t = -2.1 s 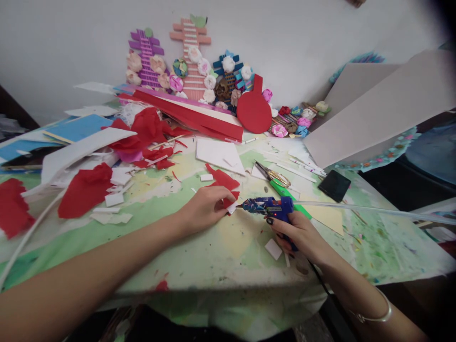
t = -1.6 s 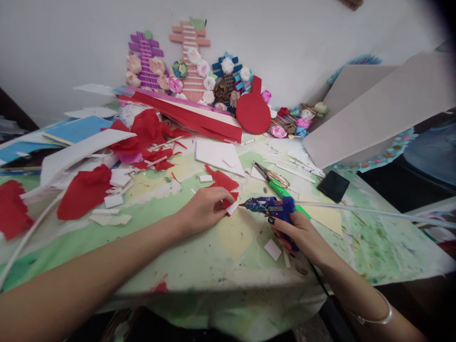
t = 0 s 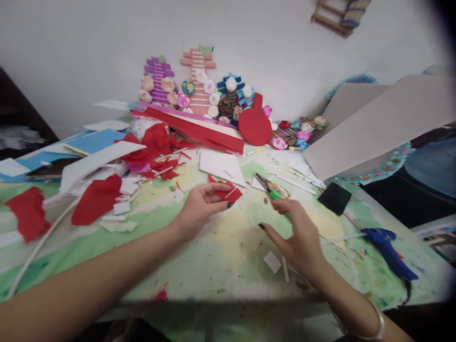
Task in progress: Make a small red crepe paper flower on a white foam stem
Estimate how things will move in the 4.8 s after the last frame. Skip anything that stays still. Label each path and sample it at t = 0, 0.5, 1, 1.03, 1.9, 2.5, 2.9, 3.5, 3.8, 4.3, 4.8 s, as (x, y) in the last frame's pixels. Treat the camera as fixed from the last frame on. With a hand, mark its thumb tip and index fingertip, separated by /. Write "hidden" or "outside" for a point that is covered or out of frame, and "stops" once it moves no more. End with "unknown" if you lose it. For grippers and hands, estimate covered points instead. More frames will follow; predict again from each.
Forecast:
small red crepe paper and white foam piece: (232, 195) (235, 198) (237, 198) (237, 198) (237, 201) (237, 201) (237, 202) (235, 204) (237, 203) (240, 206) (236, 208)
left hand: (235, 204)/(231, 190) (238, 207)/(234, 193) (240, 208)/(235, 193) (240, 208)/(235, 193) (235, 200)/(230, 194) (238, 206)/(230, 195) (238, 208)/(234, 200) (235, 208)/(237, 205) (234, 209)/(238, 208) (234, 208)/(238, 210) (232, 205)/(239, 204)
right hand: (267, 220)/(274, 204) (238, 209)/(242, 194) (239, 210)/(241, 195) (240, 210)/(241, 195) (241, 213)/(240, 197) (243, 203)/(241, 199) (242, 205)/(242, 203) (243, 207)/(243, 203) (243, 208)/(244, 201) stops

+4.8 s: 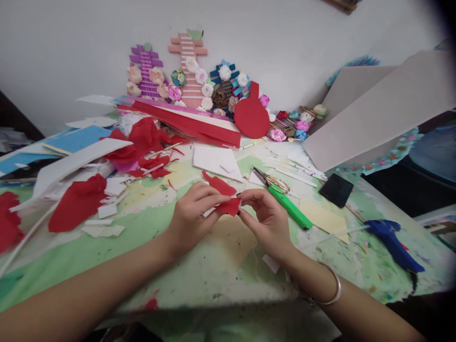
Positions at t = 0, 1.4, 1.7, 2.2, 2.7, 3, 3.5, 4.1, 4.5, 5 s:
small red crepe paper and white foam piece: (230, 206) (231, 212) (231, 212) (234, 212) (233, 213) (228, 212) (230, 214) (232, 216) stops
left hand: (226, 204)/(234, 202) (221, 218)/(229, 217) (224, 217)/(231, 216) (228, 210)/(236, 211) (227, 210)/(235, 212) (232, 210)/(234, 210) (232, 212)/(237, 215) (230, 215)/(239, 217) (230, 219)/(238, 222) (229, 219)/(238, 225)
right hand: (241, 208)/(242, 199) (240, 214)/(233, 209) (239, 217)/(236, 211) (240, 214)/(238, 206) (239, 213)/(234, 211) (240, 213)/(231, 212) (240, 214)/(239, 202) (241, 214)/(236, 210) (241, 216)/(237, 217) (240, 218)/(231, 218)

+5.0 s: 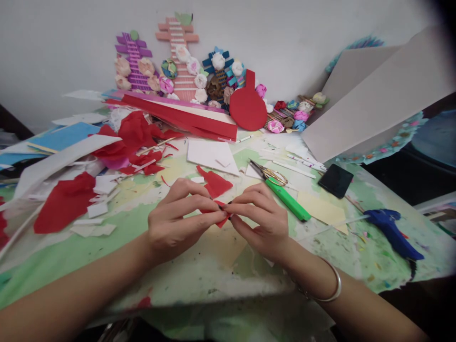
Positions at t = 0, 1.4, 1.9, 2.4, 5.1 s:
small red crepe paper and white foam piece: (222, 213) (228, 188) (229, 190) (229, 189) (220, 195)
left hand: (221, 214)/(230, 219) (216, 195)/(208, 189) (227, 199)/(222, 189) (219, 190)/(218, 183) (224, 203)/(227, 192)
right hand: (233, 212)/(223, 212) (237, 196)/(240, 186) (235, 199)/(242, 188) (235, 200)/(242, 189) (371, 228)/(401, 231)

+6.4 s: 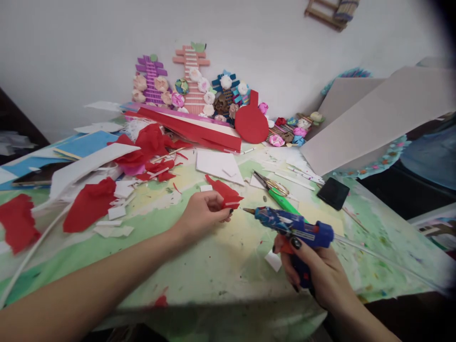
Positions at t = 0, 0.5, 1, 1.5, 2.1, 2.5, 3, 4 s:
blue hot glue gun: (298, 233) (276, 228) (278, 229) (286, 227) (294, 232) (359, 224) (359, 228) (359, 231)
left hand: (233, 212)/(227, 213) (234, 215)/(230, 215) (234, 215)/(228, 215) (235, 213)/(228, 214) (235, 212)/(228, 212) (232, 202)/(232, 200) (234, 205)/(235, 204) (232, 212)/(234, 218)
right hand: (290, 238)/(276, 249) (269, 232)/(263, 249) (269, 235)/(268, 259) (277, 234)/(284, 269) (286, 240)/(287, 247) (348, 231)/(365, 240) (351, 217)/(355, 210) (243, 204)/(235, 208)

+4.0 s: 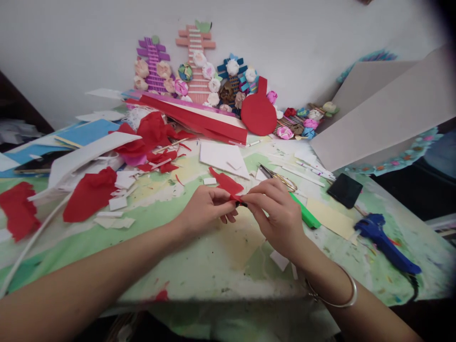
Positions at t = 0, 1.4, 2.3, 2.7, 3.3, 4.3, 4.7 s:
small red crepe paper and white foam piece: (237, 199) (242, 200) (242, 200) (245, 192) stops
left hand: (237, 208)/(239, 214) (234, 201)/(244, 195) (237, 202)/(244, 202) (243, 198)/(238, 200) (240, 195)/(238, 192) (240, 195)/(233, 196) (240, 196)/(234, 196)
right hand: (250, 200)/(241, 203) (249, 201)/(249, 200) (248, 202)/(255, 204) (250, 194)/(254, 198) (247, 197)/(250, 197) (245, 198)/(250, 202) (246, 197)/(251, 202)

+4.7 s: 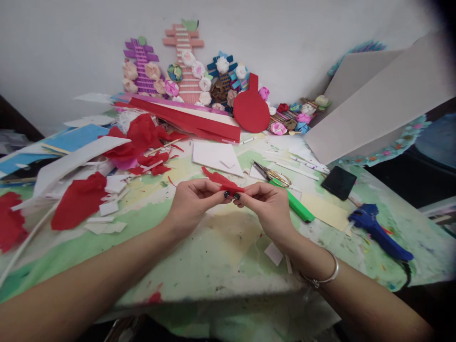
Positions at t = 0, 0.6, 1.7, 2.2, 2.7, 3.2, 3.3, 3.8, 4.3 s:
small red crepe paper and white foam piece: (232, 190) (232, 190) (233, 190) (226, 197) (227, 193) (229, 196) stops
left hand: (230, 193)/(224, 194) (230, 193)/(223, 196) (230, 198)/(223, 175) (228, 199)/(234, 196) (222, 198)/(230, 186) (224, 196)/(234, 195) (225, 196)/(233, 195) (224, 196)/(230, 198) (231, 206)/(233, 196)
right hand: (236, 194)/(242, 199) (237, 195)/(243, 201) (241, 193)/(251, 193) (242, 189)/(244, 187) (236, 197)/(240, 189) (236, 200)/(239, 189) (237, 200)/(240, 189) (237, 201)/(242, 190) (236, 202)/(238, 194)

